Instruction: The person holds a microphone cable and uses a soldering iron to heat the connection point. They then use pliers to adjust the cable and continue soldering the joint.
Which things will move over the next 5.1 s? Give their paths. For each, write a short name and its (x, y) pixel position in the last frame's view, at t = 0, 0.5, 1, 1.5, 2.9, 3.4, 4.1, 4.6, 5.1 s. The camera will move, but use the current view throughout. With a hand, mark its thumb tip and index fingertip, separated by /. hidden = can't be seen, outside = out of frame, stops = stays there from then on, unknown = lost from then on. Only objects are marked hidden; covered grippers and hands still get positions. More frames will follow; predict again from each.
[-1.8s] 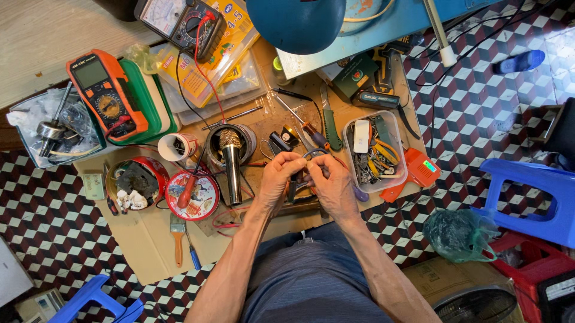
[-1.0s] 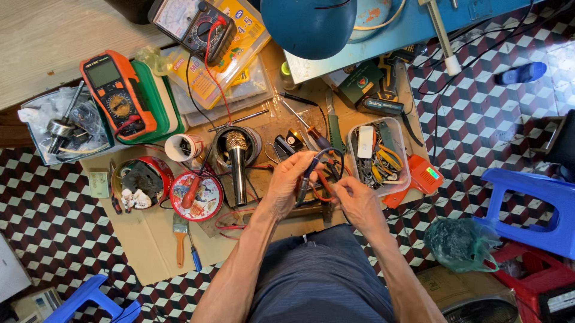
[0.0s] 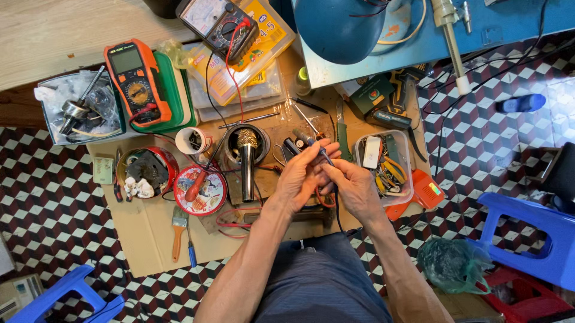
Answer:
dark microphone cable with metal connector: (330, 163) (287, 158) (306, 146) (333, 127) stops
metal loop-handled snips: hidden hidden hidden (406, 104) (379, 102) (387, 103) (384, 107) (383, 107) (378, 113)
left hand: (313, 143)/(327, 140) (264, 124)/(282, 130) (288, 113)/(301, 119) (318, 88)/(331, 99) (318, 89)/(329, 98) (320, 90)/(326, 103) stops
right hand: (329, 164)/(319, 166) (290, 175)/(292, 171) (313, 182)/(314, 172) (372, 100)/(373, 93) (349, 105)/(353, 99) (353, 106)/(356, 99) (351, 106)/(354, 101) (350, 106)/(352, 101) (344, 109)/(344, 103)

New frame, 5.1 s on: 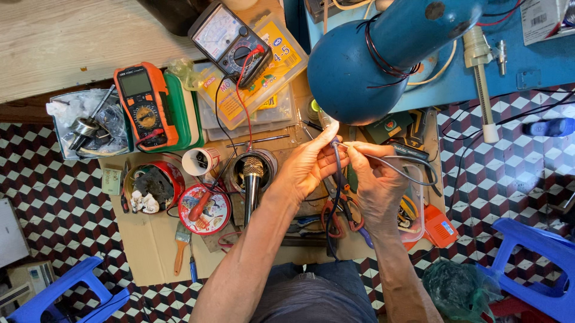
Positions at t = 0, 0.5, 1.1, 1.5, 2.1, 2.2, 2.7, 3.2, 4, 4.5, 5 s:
dark microphone cable with metal connector: (339, 164) (337, 168) (340, 168) (338, 169) (338, 169) (338, 169) (341, 171) (340, 171) (342, 172) (335, 153) (344, 165)
metal loop-handled snips: (393, 164) (365, 191) (393, 180) (388, 178) (378, 184) (374, 185) (390, 182) (384, 187) (380, 188) (386, 182) (392, 176)
left hand: (330, 126)/(335, 139) (331, 131)/(337, 142) (330, 134)/(335, 145) (327, 134)/(335, 145) (327, 134)/(336, 144) (326, 135)/(335, 145) (330, 137)/(340, 148) (332, 136)/(338, 147) (330, 138)/(337, 147) (329, 135)/(336, 143) (324, 136)/(344, 141)
right hand: (356, 154)/(356, 148) (339, 164)/(342, 160) (354, 164)/(359, 160) (351, 164)/(354, 156) (344, 163)/(348, 156) (341, 164)/(346, 158) (354, 164)/(357, 157) (348, 165)/(353, 160) (347, 166)/(353, 162) (340, 165)/(345, 158) (354, 162)/(359, 155)

